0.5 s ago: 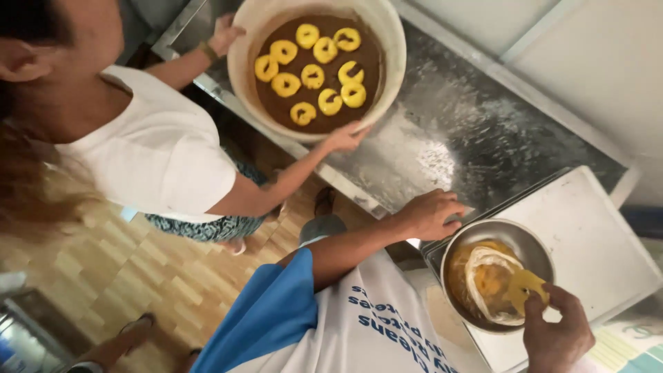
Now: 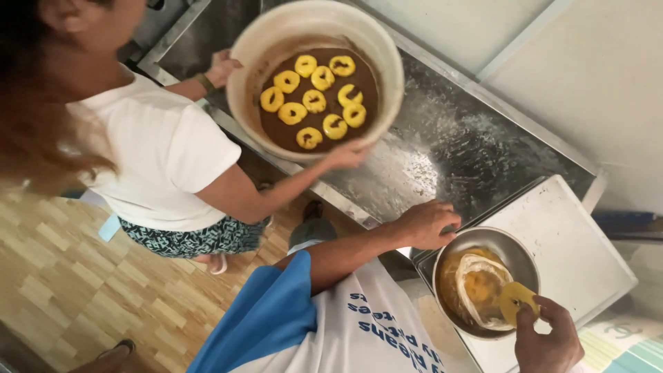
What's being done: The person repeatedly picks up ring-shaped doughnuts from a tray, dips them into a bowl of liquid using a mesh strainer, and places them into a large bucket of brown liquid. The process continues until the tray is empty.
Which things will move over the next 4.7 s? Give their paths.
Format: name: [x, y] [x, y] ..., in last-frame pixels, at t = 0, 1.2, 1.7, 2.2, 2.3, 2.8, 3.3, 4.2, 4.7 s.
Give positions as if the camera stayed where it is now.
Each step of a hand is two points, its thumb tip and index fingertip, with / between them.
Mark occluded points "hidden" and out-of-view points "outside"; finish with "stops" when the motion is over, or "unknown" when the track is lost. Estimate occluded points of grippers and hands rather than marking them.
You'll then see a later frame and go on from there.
yellow ring-shaped doughnut: [517, 301] [515, 293] [510, 286] [513, 289] [513, 290] [520, 291] [539, 270] [287, 126] [287, 126]
left hand: [455, 236]/[451, 232] [451, 234]/[448, 230] [451, 235]/[449, 233] [453, 237]/[456, 231] [451, 236]/[454, 234] [455, 246]/[457, 240] [527, 276]/[542, 259] [260, 70]/[261, 60] [354, 106]/[364, 102]

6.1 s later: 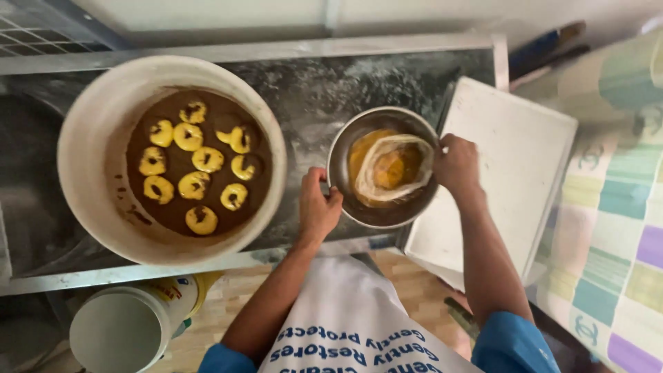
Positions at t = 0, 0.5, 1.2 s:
small steel bowl with mesh strainer: [385, 167] [345, 163] [329, 165]
left hand: [334, 189]/[328, 177] [314, 184]/[308, 182] [306, 178]/[288, 163]
right hand: [441, 147]/[439, 146] [372, 131]/[373, 135] [353, 147]/[353, 140]

